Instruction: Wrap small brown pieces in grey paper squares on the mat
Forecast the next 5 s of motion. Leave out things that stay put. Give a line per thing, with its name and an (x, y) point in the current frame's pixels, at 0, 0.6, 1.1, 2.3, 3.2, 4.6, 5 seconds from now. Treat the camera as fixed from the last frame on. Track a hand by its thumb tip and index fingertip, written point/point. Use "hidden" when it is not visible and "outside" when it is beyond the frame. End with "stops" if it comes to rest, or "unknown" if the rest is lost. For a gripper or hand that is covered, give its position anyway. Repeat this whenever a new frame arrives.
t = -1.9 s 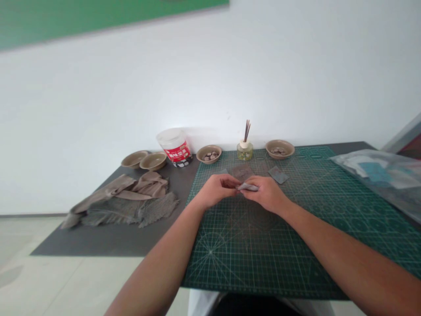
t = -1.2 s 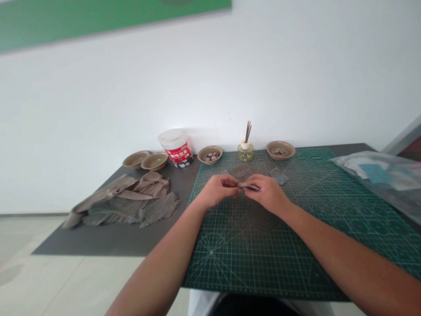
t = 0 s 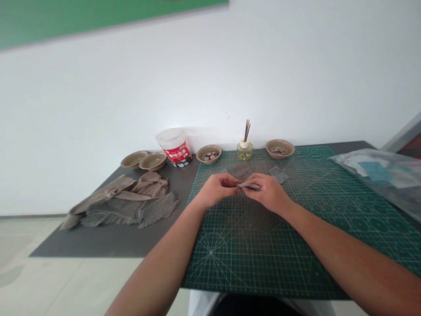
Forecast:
grey paper square: (249, 186) (250, 179) (248, 185) hidden (245, 177) stops
small brown piece: (238, 187) (238, 181) (238, 182) hidden (236, 177) (238, 175) (237, 181)
left hand: (241, 193)/(240, 187) (239, 187)/(237, 182) (242, 186)/(237, 186) (237, 183)/(231, 184) (240, 181)/(232, 182) (240, 178)/(235, 171) (238, 183)/(236, 182)
right hand: (245, 190)/(239, 188) (247, 182)/(242, 180) (245, 187)/(238, 181) (244, 185)/(234, 173) (250, 180)/(241, 170) (250, 181)/(242, 171) (247, 185)/(235, 173)

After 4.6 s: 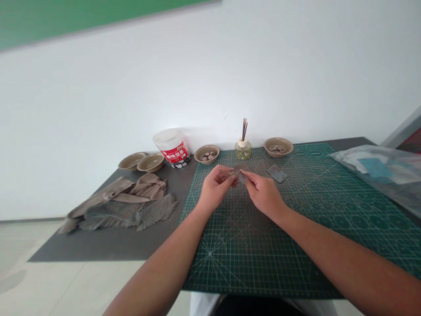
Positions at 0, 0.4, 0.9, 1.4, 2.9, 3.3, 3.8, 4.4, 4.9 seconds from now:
grey paper square: (243, 178) (242, 179) (241, 180) (240, 180) (240, 199) (239, 205) stops
small brown piece: (236, 175) (234, 181) (235, 181) (234, 178) (234, 177) (237, 180) (240, 182) hidden hidden
left hand: (237, 178)/(232, 171) (236, 183)/(234, 182) (237, 183)/(233, 186) (237, 179)/(232, 182) (237, 182)/(234, 179) (238, 183)/(238, 180) (239, 188)/(240, 182) (237, 208)/(240, 201) (238, 212)/(241, 202)
right hand: (248, 180)/(239, 171) (245, 185)/(233, 173) (244, 186)/(232, 173) (244, 183)/(234, 173) (241, 191)/(233, 184) (239, 183)/(237, 181) (241, 188)/(242, 184) (244, 208)/(242, 207) (245, 211)/(245, 213)

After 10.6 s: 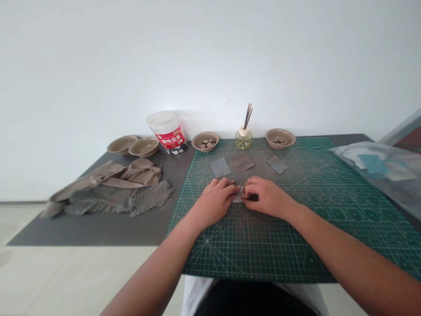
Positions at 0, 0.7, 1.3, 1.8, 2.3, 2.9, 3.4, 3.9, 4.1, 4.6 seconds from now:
grey paper square: (239, 197) (239, 197) (247, 189) (247, 191) (246, 180) (254, 173) stops
small brown piece: hidden (237, 184) (225, 179) (227, 179) (233, 184) (244, 175) (245, 178) hidden hidden hidden
left hand: (235, 195)/(241, 192) (231, 188)/(231, 185) (225, 185)/(225, 182) (227, 186)/(227, 183) (236, 189)/(233, 187) (252, 182)/(245, 176) (250, 186)/(247, 180) (252, 186)/(246, 184) (252, 186)/(246, 185) (252, 183)/(245, 180)
right hand: (247, 200)/(250, 201) (241, 194)/(241, 181) (249, 195)/(246, 189) (248, 195)/(247, 192) (245, 187)/(252, 186) (252, 176)/(252, 171) (248, 178)/(247, 179) (249, 177)/(248, 181) (249, 176)/(248, 181) (251, 176)/(248, 176)

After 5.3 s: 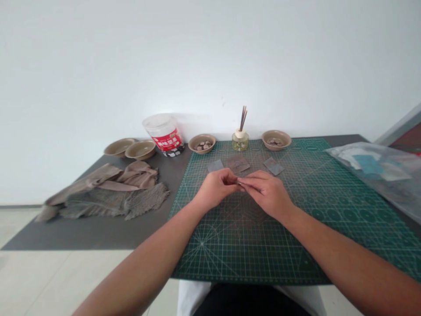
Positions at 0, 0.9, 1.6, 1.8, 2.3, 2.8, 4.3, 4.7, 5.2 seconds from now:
grey paper square: (245, 183) (246, 178) (253, 177) (254, 178) (250, 187) (250, 187) (247, 182) stops
left hand: (242, 188)/(236, 186) (243, 186)/(244, 178) (242, 183)/(241, 176) (243, 185)/(239, 179) (242, 188)/(240, 184) (242, 189)/(239, 184) (239, 187)/(239, 187) (241, 187)/(238, 188) (243, 183)/(239, 181)
right hand: (245, 185)/(236, 181) (243, 183)/(248, 177) (247, 182)/(248, 179) (248, 181)/(243, 176) (245, 187)/(238, 183) (245, 187)/(239, 184) (251, 186)/(239, 186) (254, 181)/(243, 183) (249, 181)/(239, 175)

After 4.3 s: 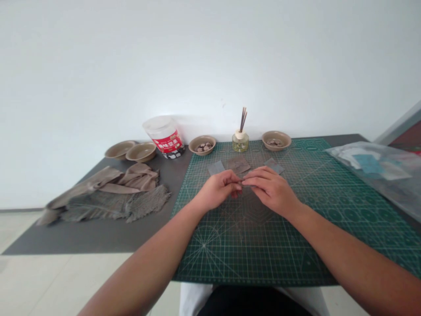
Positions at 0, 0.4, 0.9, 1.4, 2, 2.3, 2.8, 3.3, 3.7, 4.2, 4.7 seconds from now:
grey paper square: (248, 183) (249, 183) (250, 182) (250, 177) (250, 172) (249, 173) (248, 175) hidden hidden hidden hidden
small brown piece: (240, 183) (240, 185) (240, 179) (240, 177) (239, 174) (239, 176) (237, 172) (239, 175) stops
left hand: (240, 188)/(240, 188) (242, 188)/(239, 189) (244, 184)/(240, 182) (242, 182)/(236, 185) (241, 179)/(235, 180) (242, 180)/(235, 182) (239, 175)/(234, 171) (241, 179)/(238, 179) (242, 179)/(236, 182) stops
right hand: (252, 187)/(240, 187) (254, 182)/(244, 184) (250, 182)/(240, 176) (249, 185)/(238, 173) (253, 178)/(243, 167) (250, 182)/(239, 170) (251, 179)/(242, 169) (251, 182)/(239, 169) (250, 184)/(237, 170) stops

